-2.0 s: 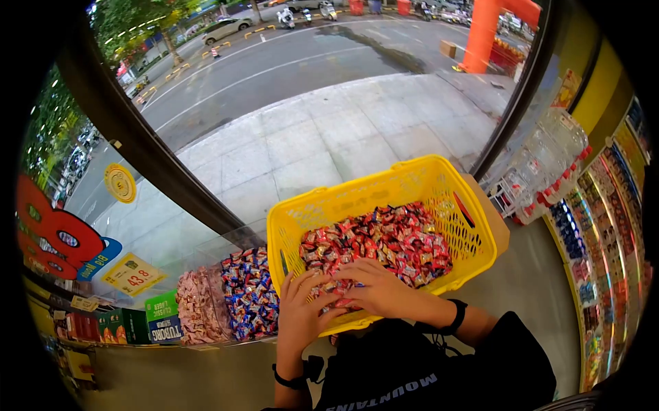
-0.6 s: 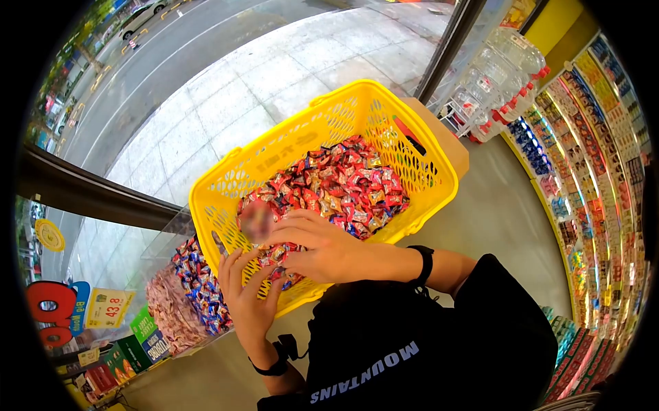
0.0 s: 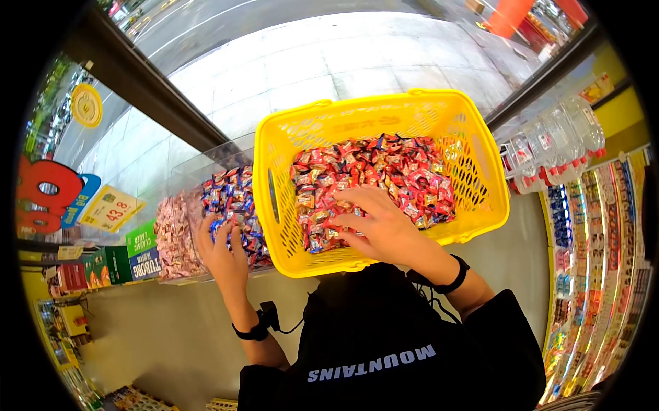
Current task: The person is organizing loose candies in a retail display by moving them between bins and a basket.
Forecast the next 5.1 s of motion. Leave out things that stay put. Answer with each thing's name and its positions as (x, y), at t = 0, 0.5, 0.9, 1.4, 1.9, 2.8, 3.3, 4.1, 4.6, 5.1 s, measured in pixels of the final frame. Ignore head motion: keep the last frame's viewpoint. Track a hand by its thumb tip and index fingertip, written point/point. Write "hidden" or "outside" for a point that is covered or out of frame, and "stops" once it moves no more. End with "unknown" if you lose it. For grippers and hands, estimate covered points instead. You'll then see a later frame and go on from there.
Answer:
blue wrapped candy: hidden hidden hidden hidden (326, 215) (294, 267) (295, 266) hidden hidden hidden
left hand: (235, 230)/(231, 228) (263, 228)/(249, 212) (323, 227)/(312, 201) (321, 228)/(312, 200) (318, 233)/(303, 216) (286, 273)/(280, 259) (286, 274)/(284, 260) (219, 219)/(206, 201) (292, 239)/(285, 213) (341, 177)/(354, 144)
right hand: (344, 235)/(339, 223) (363, 229)/(344, 209) (383, 173)/(364, 152) (363, 184)/(341, 161) (349, 261)/(318, 226) (311, 271)/(293, 254) (312, 270)/(292, 252) (310, 252)/(296, 235) (314, 256)/(304, 237) (438, 208)/(443, 191)

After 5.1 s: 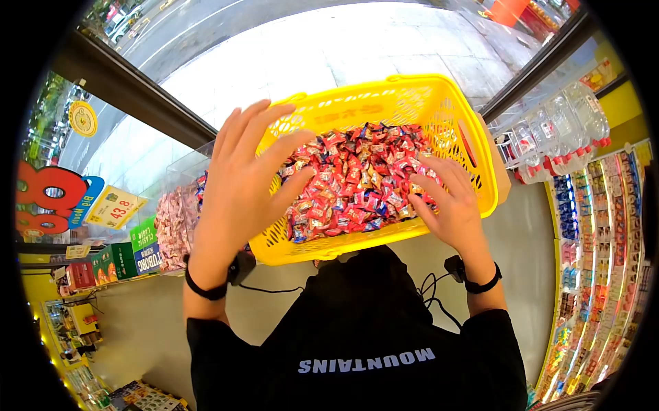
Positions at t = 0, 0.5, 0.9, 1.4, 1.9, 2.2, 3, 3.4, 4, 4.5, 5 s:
pale pink wrapped candy: hidden hidden hidden hidden hidden hidden (411, 178) (364, 212) (177, 236) hidden hidden
left hand: (299, 168)/(305, 135) (381, 151)/(387, 143) (380, 162)/(385, 155) (364, 148)/(367, 138) (360, 152)/(361, 148) (361, 152)/(361, 150) (400, 184)/(399, 173) (352, 218)/(350, 204) (174, 242)/(170, 242) (170, 242)/(166, 240) (228, 223)/(221, 208)
right hand: (413, 197)/(416, 179) (419, 191)/(421, 177) (419, 191)/(420, 175) (420, 190)/(422, 176) (421, 190)/(423, 176) (421, 191)/(423, 176) (416, 192)/(420, 168) (379, 212)/(377, 200) (283, 240)/(269, 223) (290, 226)/(279, 213) (298, 239)/(284, 227)

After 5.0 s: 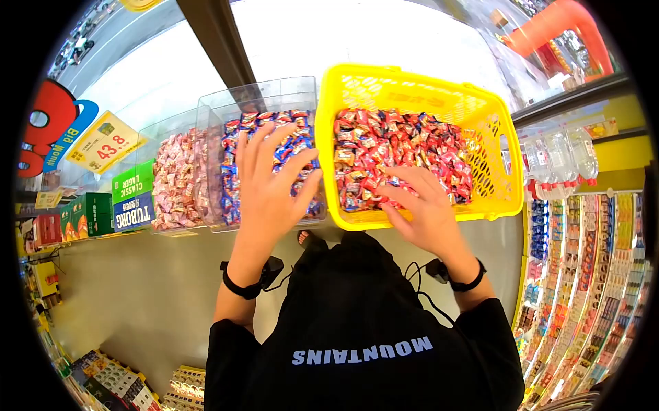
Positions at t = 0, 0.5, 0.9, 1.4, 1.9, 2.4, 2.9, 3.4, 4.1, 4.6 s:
left hand: (309, 173)/(311, 152) (360, 156)/(375, 139) (349, 153)/(368, 137) (350, 153)/(366, 139) (352, 154)/(368, 141) stops
right hand: (390, 204)/(385, 188) (440, 167)/(431, 152) (393, 158)/(383, 148) (410, 189)/(401, 182) (408, 155)/(404, 124) (402, 209)/(369, 198) (415, 173)/(394, 146) (409, 157)/(399, 139) (397, 153)/(402, 151) (408, 156)/(397, 129)

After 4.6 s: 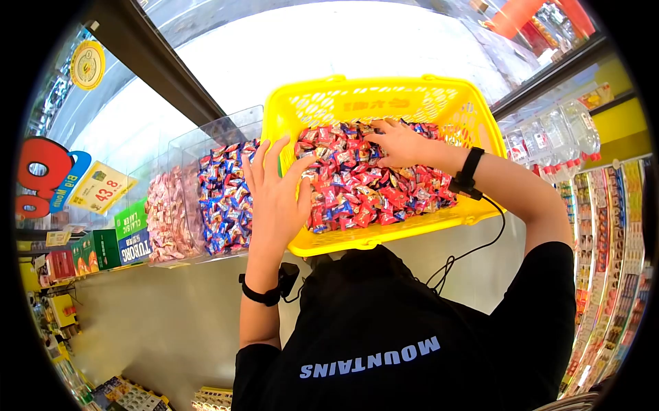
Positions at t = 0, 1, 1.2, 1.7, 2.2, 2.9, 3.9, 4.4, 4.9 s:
red wrapped candy: hidden hidden hidden hidden hidden (354, 207) (364, 216) hidden hidden
left hand: (303, 181)/(312, 160) (304, 179)/(310, 160) (306, 180)/(310, 162) (306, 179)/(311, 160) (307, 182)/(313, 163) (342, 216)/(343, 184) (355, 225)/(349, 213) (347, 212)/(347, 200) (345, 210)/(343, 194)
right hand: (378, 165)/(364, 139) (404, 189)/(376, 185) (408, 186)/(385, 184) (396, 166)/(384, 152) (394, 161)/(387, 157) (363, 211)/(356, 207) (377, 218)/(382, 210) (428, 171)/(432, 167) (405, 154)/(407, 150)

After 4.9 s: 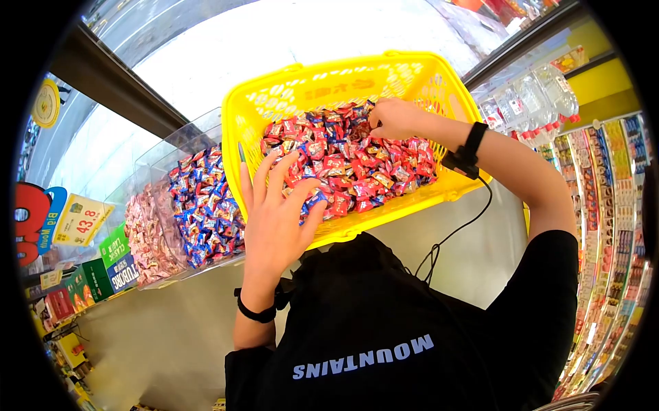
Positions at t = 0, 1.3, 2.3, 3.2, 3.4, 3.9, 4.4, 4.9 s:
pale pink wrapped candy: hidden (335, 221) (144, 264) hidden hidden hidden hidden hidden
left hand: (317, 203)/(314, 187) (328, 232)/(324, 210) (152, 260)/(136, 258) (322, 211)/(310, 175) (323, 206)/(312, 171) (320, 204)/(307, 173) (319, 204)/(306, 173) (326, 207)/(311, 177)
right hand: (376, 136)/(378, 131) (353, 212)/(345, 209) (310, 208)/(297, 193) (354, 206)/(346, 189) (377, 194)/(370, 177) (374, 136)/(367, 132) (373, 130)/(371, 128) (361, 175)/(356, 167)

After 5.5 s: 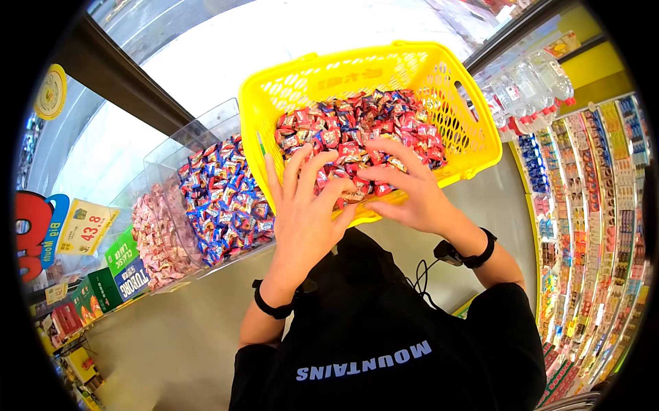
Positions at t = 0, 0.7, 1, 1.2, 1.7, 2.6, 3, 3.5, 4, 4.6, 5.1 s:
pale pink wrapped candy: (355, 196) (359, 208) (211, 230) (156, 270) hidden hidden hidden hidden hidden hidden hidden
red wrapped candy: hidden hidden hidden hidden hidden hidden hidden hidden (377, 116) (357, 192) (355, 196)
left hand: (349, 203)/(345, 192) (358, 221)/(356, 200) (214, 234)/(201, 226) (164, 267)/(151, 268) (156, 250)/(142, 245) (338, 186)/(331, 166) (337, 185)/(330, 163) (338, 188)/(329, 165) (339, 187)/(329, 164) (343, 201)/(339, 188) (348, 209)/(347, 188)
right hand: (368, 203)/(366, 186) (367, 205)/(367, 200) (367, 192)/(360, 181) (364, 186)/(355, 178) (369, 181)/(350, 169) (382, 170)/(378, 156) (386, 129)/(375, 116) (376, 121)/(372, 118) (382, 122)/(385, 117) (359, 197)/(359, 181) (370, 197)/(368, 187)

